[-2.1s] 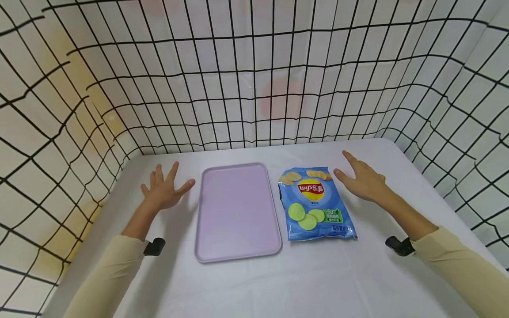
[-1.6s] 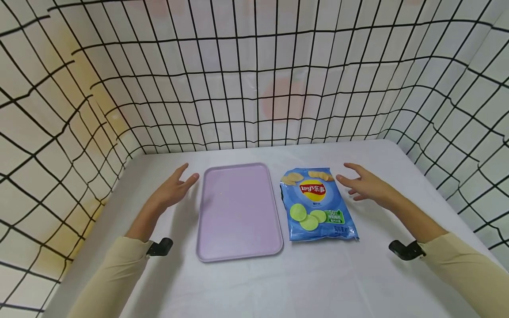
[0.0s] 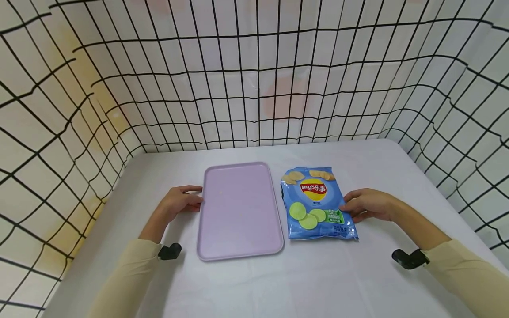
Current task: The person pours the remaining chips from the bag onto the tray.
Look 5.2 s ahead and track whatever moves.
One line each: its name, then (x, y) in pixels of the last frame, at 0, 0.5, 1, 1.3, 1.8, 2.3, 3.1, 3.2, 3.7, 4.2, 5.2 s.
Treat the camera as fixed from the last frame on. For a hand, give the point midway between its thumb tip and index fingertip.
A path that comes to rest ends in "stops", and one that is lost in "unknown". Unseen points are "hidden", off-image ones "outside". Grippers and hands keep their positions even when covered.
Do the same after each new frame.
blue Lay's chip bag: (317, 204) (319, 205) (320, 205) (321, 205) (320, 203) (319, 198) (307, 186) (304, 185) (284, 183) (274, 183) (269, 180)
right hand: (342, 206) (344, 202) (343, 199) (345, 202) (345, 197) (344, 192) (332, 182) (328, 180) (308, 175) (299, 171) (292, 166)

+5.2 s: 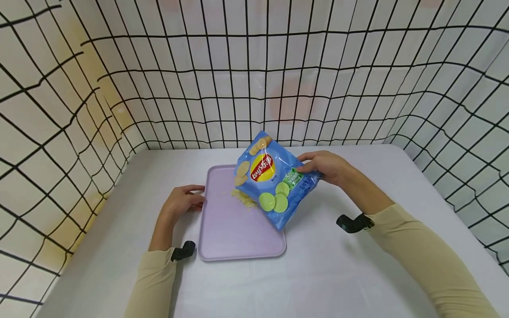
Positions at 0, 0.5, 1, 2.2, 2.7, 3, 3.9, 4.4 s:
right hand: (298, 167) (292, 166) (288, 164) (288, 163) (287, 162) (286, 162) (285, 157) (284, 156)

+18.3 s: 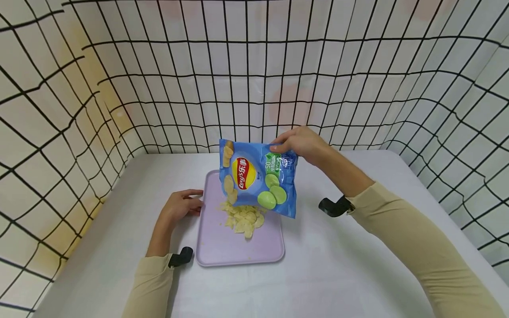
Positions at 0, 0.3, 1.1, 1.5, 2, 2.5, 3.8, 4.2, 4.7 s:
right hand: (274, 147) (275, 147) (275, 148) (272, 147) (270, 147) (269, 140) (264, 139) (263, 140) (268, 142)

